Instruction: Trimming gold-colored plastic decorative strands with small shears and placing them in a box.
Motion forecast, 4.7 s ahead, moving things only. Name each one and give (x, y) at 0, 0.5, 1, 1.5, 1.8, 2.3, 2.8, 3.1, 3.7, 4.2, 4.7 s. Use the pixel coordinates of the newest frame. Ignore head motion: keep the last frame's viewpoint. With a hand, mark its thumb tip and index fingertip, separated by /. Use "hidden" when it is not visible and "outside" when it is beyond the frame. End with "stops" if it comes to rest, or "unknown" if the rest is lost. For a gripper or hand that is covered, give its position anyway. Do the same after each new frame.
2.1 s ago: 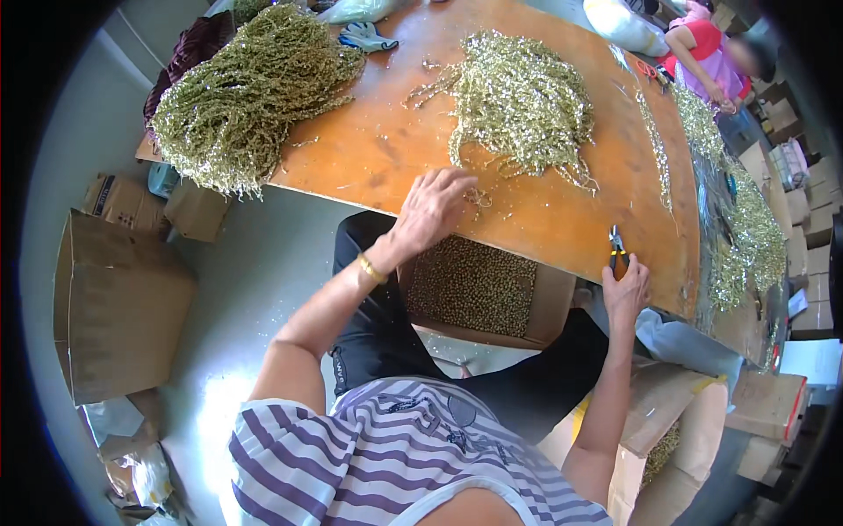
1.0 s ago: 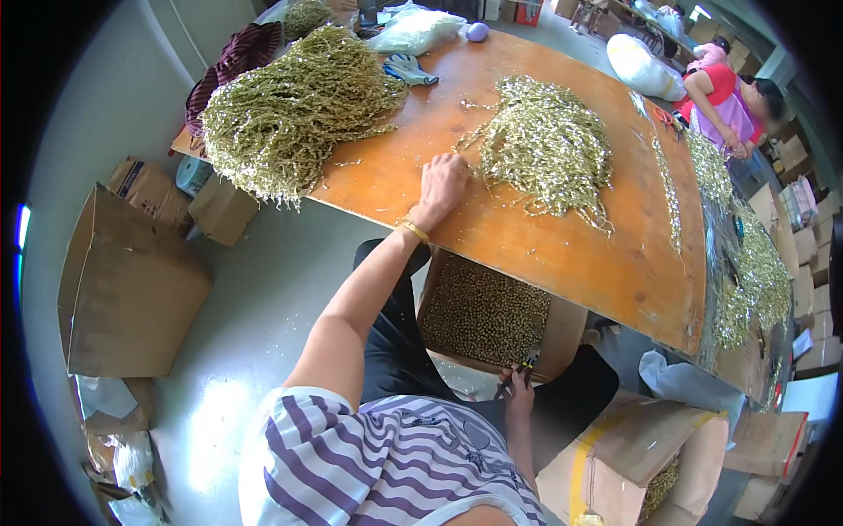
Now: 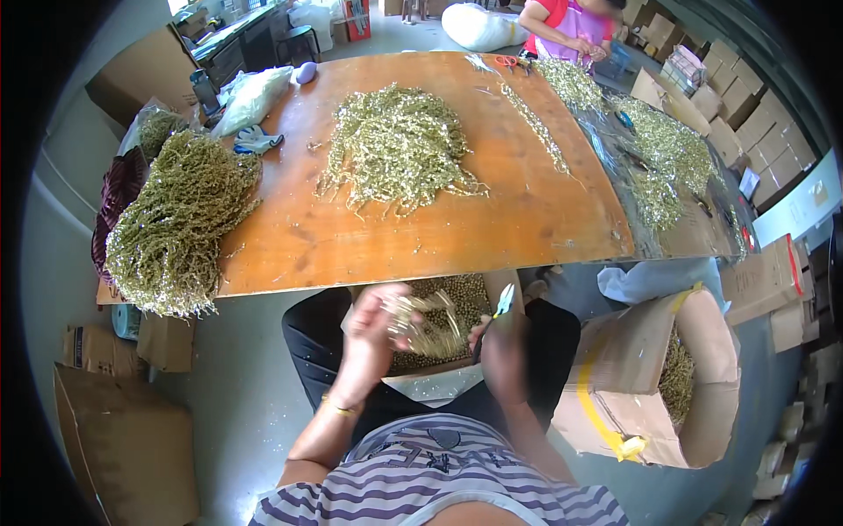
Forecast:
small shears with black and yellow handles: (495, 317) (495, 317) (477, 327) (487, 316) (501, 318) (502, 302) (484, 339) (478, 342) (436, 343) (440, 349) (441, 348)
small bunch of gold strands: (424, 322) (458, 344) (450, 362) (458, 346) (457, 348) (452, 375) (450, 327) (452, 332) (415, 336) (419, 337) (409, 361)
left hand: (388, 302)/(398, 292) (452, 337)/(462, 330) (456, 344)/(457, 343) (455, 351)/(452, 345) (458, 349)/(455, 342) (465, 343)/(477, 344) (451, 332)/(460, 327) (450, 339)/(453, 331) (414, 340)/(410, 338) (419, 335)/(424, 343) (417, 338)/(426, 350)
right hand: (485, 338)/(482, 322) (478, 335)/(476, 320) (467, 339)/(470, 326) (474, 333)/(472, 321) (481, 331)/(481, 320) (481, 317)/(483, 307) (486, 354)/(490, 330) (481, 359)/(486, 334) (444, 354)/(445, 346) (438, 363)/(434, 358) (444, 358)/(448, 345)

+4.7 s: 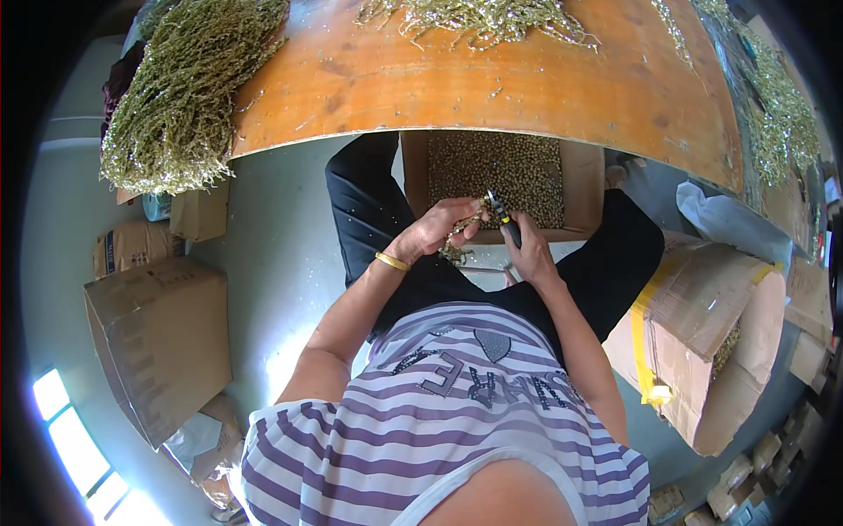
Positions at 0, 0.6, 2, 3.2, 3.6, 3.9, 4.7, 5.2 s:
small bunch of gold strands: (464, 230) (478, 201) (469, 199) (464, 230) (458, 232) (471, 216) stops
left hand: (477, 202)/(485, 219) (477, 206)/(474, 207) (464, 203)/(461, 202) (478, 190)/(485, 201) (476, 198)/(479, 210) (479, 198)/(478, 196) (477, 195)/(478, 197) (472, 197)/(468, 192)
right hand: (505, 230)/(512, 215) (488, 232)/(486, 237) (483, 230)/(484, 232) (508, 231)/(517, 201) (517, 229)/(517, 209) (500, 227)/(504, 219) (500, 227)/(505, 219) (487, 223)/(494, 218)

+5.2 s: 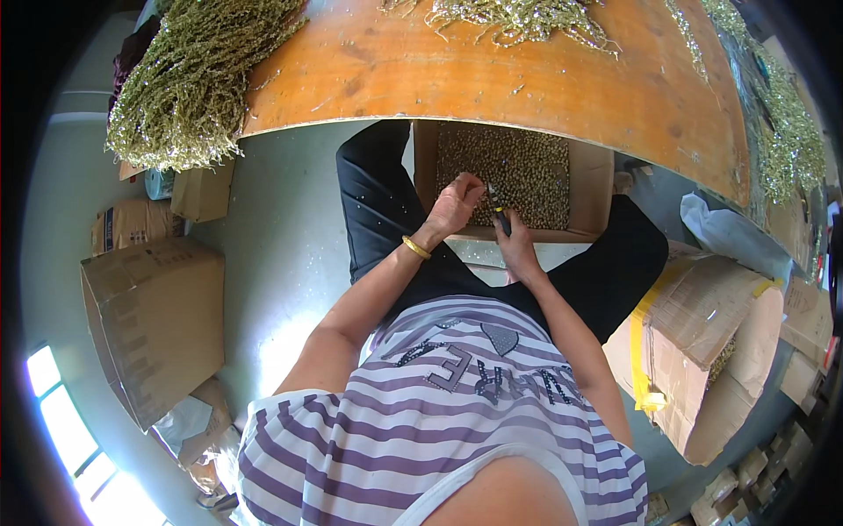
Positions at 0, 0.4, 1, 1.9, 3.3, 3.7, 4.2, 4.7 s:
small shears with black and yellow handles: (498, 209) (506, 207) (506, 214) (523, 185) (518, 180) (547, 182) (542, 177) (554, 180)
small bunch of gold strands: (479, 204) (478, 198) (470, 219) (495, 198) (500, 194) (488, 206) (496, 209) (512, 207)
left hand: (481, 192)/(477, 187) (489, 191)/(488, 189) (485, 196)/(487, 199) (492, 201)/(492, 189) (490, 201)/(495, 186) (489, 189)/(491, 180) (495, 189)/(502, 187) (508, 202)/(512, 196)
right hand: (495, 219)/(502, 214) (503, 222)/(512, 204) (507, 225)/(515, 208) (503, 199)/(511, 187) (497, 198)/(508, 179) (528, 193)/(538, 178) (516, 196)/(525, 176) (523, 197)/(533, 177)

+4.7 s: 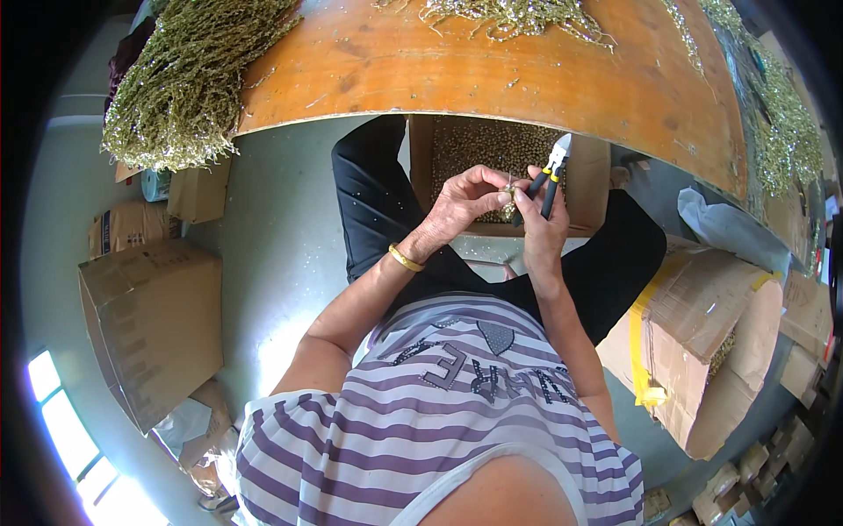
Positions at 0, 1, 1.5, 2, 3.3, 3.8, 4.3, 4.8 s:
small shears with black and yellow handles: (551, 174) (524, 204) (526, 207) (539, 209) (531, 208) (540, 210) (538, 206) (533, 207)
small bunch of gold strands: (508, 201) (491, 180) (494, 183) (478, 226) (503, 174) (478, 242) (508, 186) (510, 169)
left hand: (504, 197)/(508, 190) (494, 184)/(487, 173) (496, 184)/(494, 174) (509, 177)/(513, 174) (508, 184)/(502, 172) (505, 167)/(514, 189) (510, 175)/(515, 163) (502, 175)/(506, 169)
right hand: (520, 192)/(529, 172) (528, 225)/(541, 196) (529, 225)/(537, 202) (537, 225)/(543, 203) (528, 223)/(537, 203) (542, 219)/(548, 198) (545, 221)/(549, 197) (531, 223)/(538, 203)

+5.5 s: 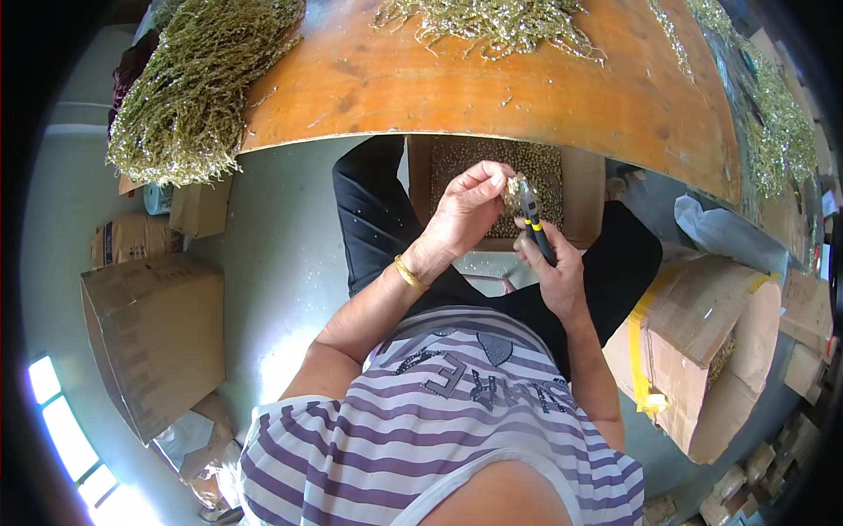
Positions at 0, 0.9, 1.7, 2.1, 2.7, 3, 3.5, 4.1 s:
small shears with black and yellow handles: (532, 224) (538, 233) (536, 235) (544, 232) (548, 188) (549, 183) (541, 200) (547, 190)
small bunch of gold strands: (511, 195) (504, 220) (498, 221) (496, 202) (516, 205) (521, 198) (512, 202) (509, 204)
left hand: (497, 181)/(503, 177) (501, 213)/(511, 199) (499, 210)/(507, 201) (492, 201)/(500, 193) (495, 200)/(512, 196) (494, 206)/(514, 197) (504, 195)/(517, 182) (509, 209)/(509, 196)
right hand: (527, 244)/(523, 224) (534, 255)/(522, 241) (533, 257)/(519, 247) (547, 243)/(555, 214) (530, 207)/(530, 189) (529, 203)/(529, 187) (533, 207)/(539, 189) (521, 204)/(530, 183)

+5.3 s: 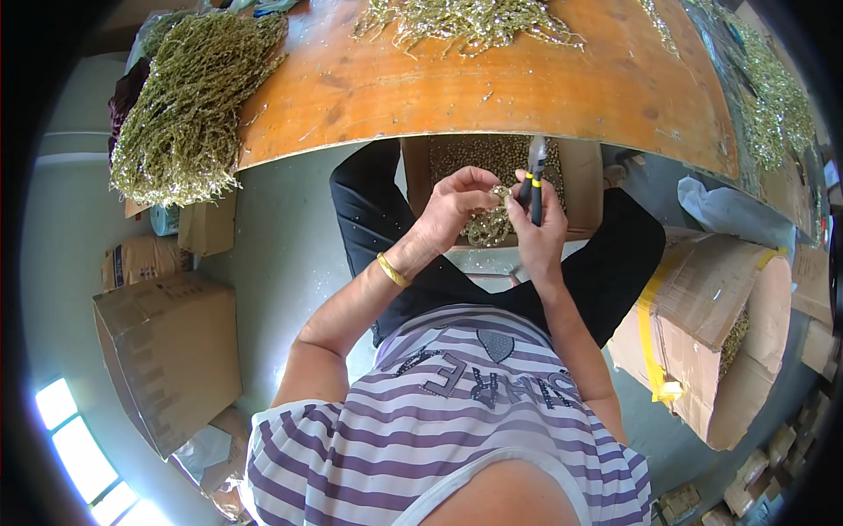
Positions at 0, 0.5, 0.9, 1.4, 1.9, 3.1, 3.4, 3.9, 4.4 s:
small shears with black and yellow handles: (533, 180) (538, 176) (529, 177) (531, 174) (526, 177) (529, 173) (528, 175) (562, 172) (554, 172)
small bunch of gold strands: (490, 220) (494, 212) (494, 210) (504, 210) (493, 213) (492, 223) (494, 222) (514, 189) (511, 201)
left hand: (494, 197)/(495, 182) (492, 194)/(493, 182) (494, 196)/(495, 181) (498, 200)/(501, 182) (494, 197)/(496, 188) (491, 199)/(498, 187) (496, 203)/(502, 190) (474, 189)/(472, 186) (484, 180)/(485, 178)
right hand: (510, 200)/(521, 176) (516, 200)/(521, 177) (508, 204)/(512, 183) (516, 205)/(516, 181) (504, 206)/(513, 181) (515, 202)/(510, 182) (512, 203)/(507, 185) (541, 191)/(540, 175) (526, 194)/(536, 171)

